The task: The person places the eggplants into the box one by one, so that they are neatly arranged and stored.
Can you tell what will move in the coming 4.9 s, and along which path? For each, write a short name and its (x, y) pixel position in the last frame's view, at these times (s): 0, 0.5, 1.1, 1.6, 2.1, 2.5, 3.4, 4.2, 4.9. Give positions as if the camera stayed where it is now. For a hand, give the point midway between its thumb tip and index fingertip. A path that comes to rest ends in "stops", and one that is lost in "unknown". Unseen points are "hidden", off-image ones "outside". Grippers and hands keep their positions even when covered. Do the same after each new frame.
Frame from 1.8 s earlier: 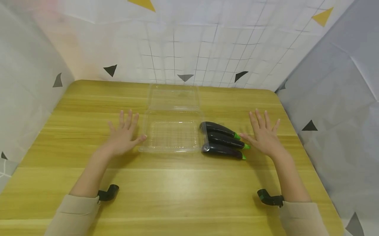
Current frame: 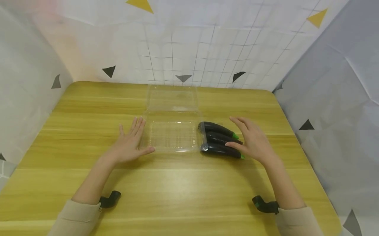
dark purple eggplant with green stem: (222, 150) (222, 150) (222, 150) (222, 150) (222, 150) (221, 150) (227, 150) (227, 142) (221, 128)
right hand: (232, 132) (231, 138) (230, 144) (228, 148) (226, 151) (225, 152) (234, 151) (235, 144) (227, 131)

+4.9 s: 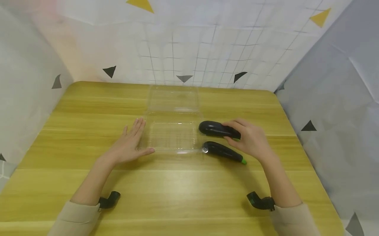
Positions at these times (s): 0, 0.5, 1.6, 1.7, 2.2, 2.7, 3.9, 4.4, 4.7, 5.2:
dark purple eggplant with green stem: (221, 130) (214, 126) (197, 119) (195, 119) (182, 120) (173, 121) (173, 126) stops
right hand: (228, 132) (221, 128) (204, 121) (202, 121) (190, 121) (178, 122) (179, 126) (182, 127) (190, 129) (206, 135)

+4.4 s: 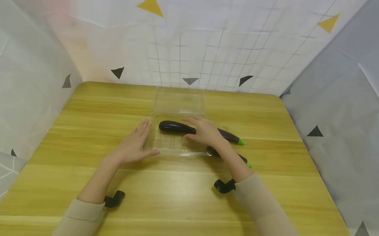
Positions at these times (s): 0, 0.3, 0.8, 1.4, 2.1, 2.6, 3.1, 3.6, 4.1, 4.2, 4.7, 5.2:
dark purple eggplant with green stem: (229, 155) (229, 155) (229, 155) (229, 155) (229, 155) (229, 155) (229, 155) (230, 152) (236, 146) (237, 145) (228, 137) (211, 131)
right hand: (187, 129) (195, 131) (211, 137) (224, 141) (230, 143) (237, 145) (235, 150) (233, 154) (243, 150) (244, 148) (234, 141) (218, 134)

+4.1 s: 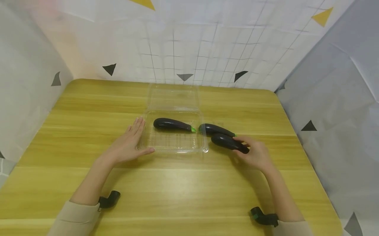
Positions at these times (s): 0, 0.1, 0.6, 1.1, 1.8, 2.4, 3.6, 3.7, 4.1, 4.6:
dark purple eggplant with green stem: (231, 143) (232, 142) (222, 134) (205, 128) (190, 126) (184, 126) (173, 133) stops
right hand: (238, 146) (240, 145) (229, 138) (213, 131) (197, 129) (190, 128) (178, 133) stops

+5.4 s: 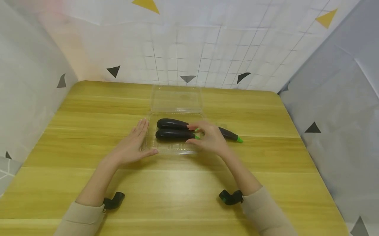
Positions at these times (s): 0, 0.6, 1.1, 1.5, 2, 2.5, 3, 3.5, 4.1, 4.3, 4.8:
dark purple eggplant with green stem: (224, 133) (224, 133) (224, 133) (224, 133) (224, 133) (224, 133) (221, 131) (224, 127) (223, 120) (214, 119) (190, 124)
right hand: (191, 135) (207, 133) (217, 132) (222, 132) (224, 132) (225, 132) (226, 133) (230, 130) (231, 123) (222, 123) (196, 128)

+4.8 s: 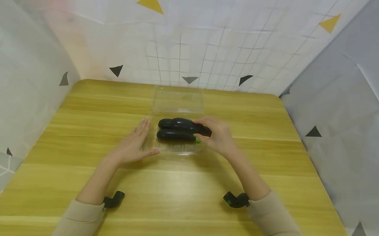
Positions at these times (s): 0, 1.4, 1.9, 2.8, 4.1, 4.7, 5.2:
dark purple eggplant with green stem: (192, 126) (177, 143) (177, 146) stops
right hand: (198, 129) (184, 144) (185, 144) (196, 139) (210, 126) (212, 123) (214, 121)

